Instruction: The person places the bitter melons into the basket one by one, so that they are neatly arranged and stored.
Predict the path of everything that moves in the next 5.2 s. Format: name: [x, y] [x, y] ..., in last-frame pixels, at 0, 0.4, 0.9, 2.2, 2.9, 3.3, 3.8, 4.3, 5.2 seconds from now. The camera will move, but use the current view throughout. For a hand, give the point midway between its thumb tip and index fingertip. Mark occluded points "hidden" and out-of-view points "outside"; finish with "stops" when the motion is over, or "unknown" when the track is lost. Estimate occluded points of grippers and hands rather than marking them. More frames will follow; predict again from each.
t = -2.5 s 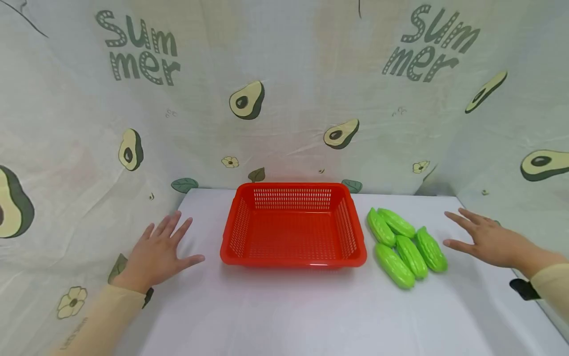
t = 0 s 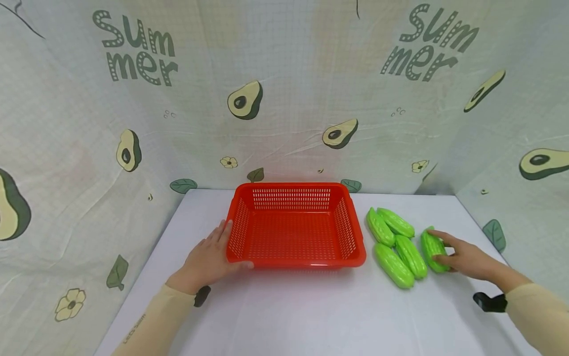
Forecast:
green bitter melon: [435, 250] [440, 239] [416, 200] [299, 199] [273, 218] [265, 223] [259, 225] [256, 226] [260, 227]
right hand: [437, 247] [444, 237] [418, 196] [296, 196] [268, 216] [259, 220] [253, 223] [251, 225] [257, 221]

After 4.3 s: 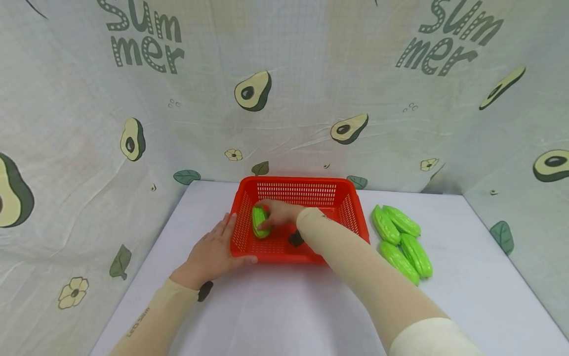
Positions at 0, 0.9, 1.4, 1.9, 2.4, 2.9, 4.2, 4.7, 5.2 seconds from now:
right hand: [256, 219] [262, 216] [260, 221] [269, 216] [336, 200] [406, 227] [415, 257] stops

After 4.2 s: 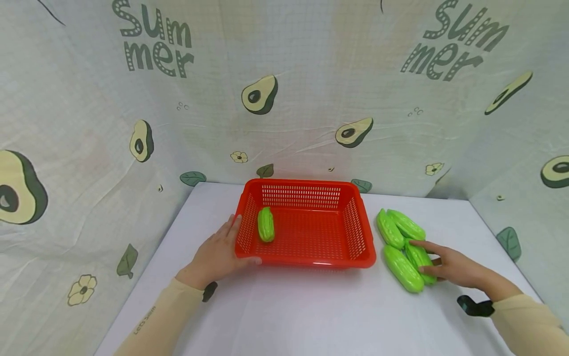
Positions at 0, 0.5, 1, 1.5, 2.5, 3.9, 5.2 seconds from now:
green bitter melon: [421, 262] [420, 262] [424, 262] [427, 253] [336, 210] [284, 225] [279, 227]
right hand: [419, 261] [419, 262] [423, 262] [426, 250] [333, 207] [280, 224] [277, 224]

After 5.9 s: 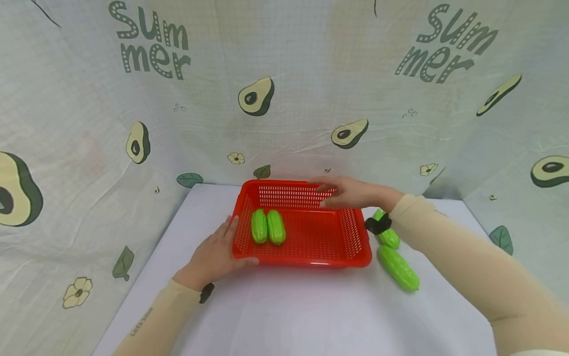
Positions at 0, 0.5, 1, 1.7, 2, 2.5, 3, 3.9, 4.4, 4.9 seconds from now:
green bitter melon: [399, 268] [399, 268] [399, 268] [399, 268] [399, 268] [399, 268] [399, 270] [401, 272] [407, 274] [415, 274]
right hand: [316, 196] [382, 222] [414, 248] [413, 257] [411, 259] [405, 264] [396, 271] [398, 274] [405, 275] [414, 272]

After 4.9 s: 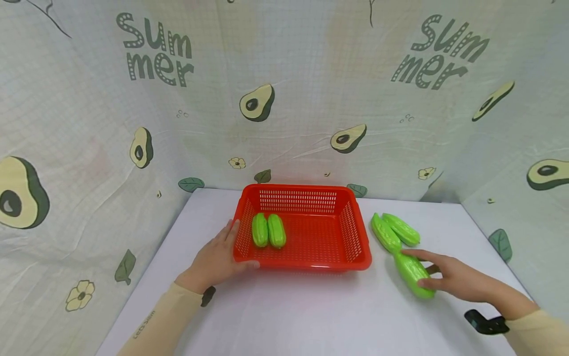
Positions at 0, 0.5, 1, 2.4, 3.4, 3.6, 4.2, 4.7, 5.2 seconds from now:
green bitter melon: [414, 275] [416, 247] [387, 217] [315, 212] [295, 227] stops
right hand: [413, 273] [417, 244] [388, 215] [312, 210] [290, 226] [288, 226] [288, 226] [289, 226] [296, 224]

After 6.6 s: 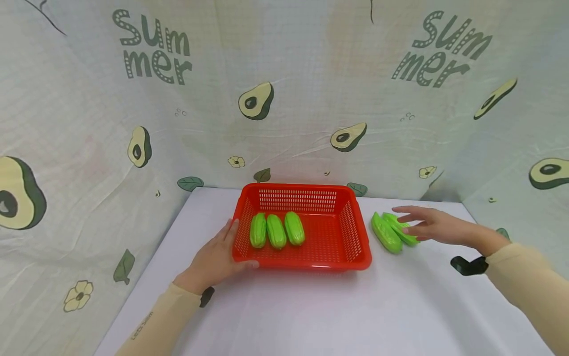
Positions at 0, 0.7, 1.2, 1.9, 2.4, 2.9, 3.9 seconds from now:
green bitter melon: [386, 233] [386, 233] [386, 233] [386, 236] [385, 238] [388, 238] [380, 203]
right hand: [403, 224] [399, 229] [389, 230] [384, 238] [382, 239] [387, 239] [382, 200]

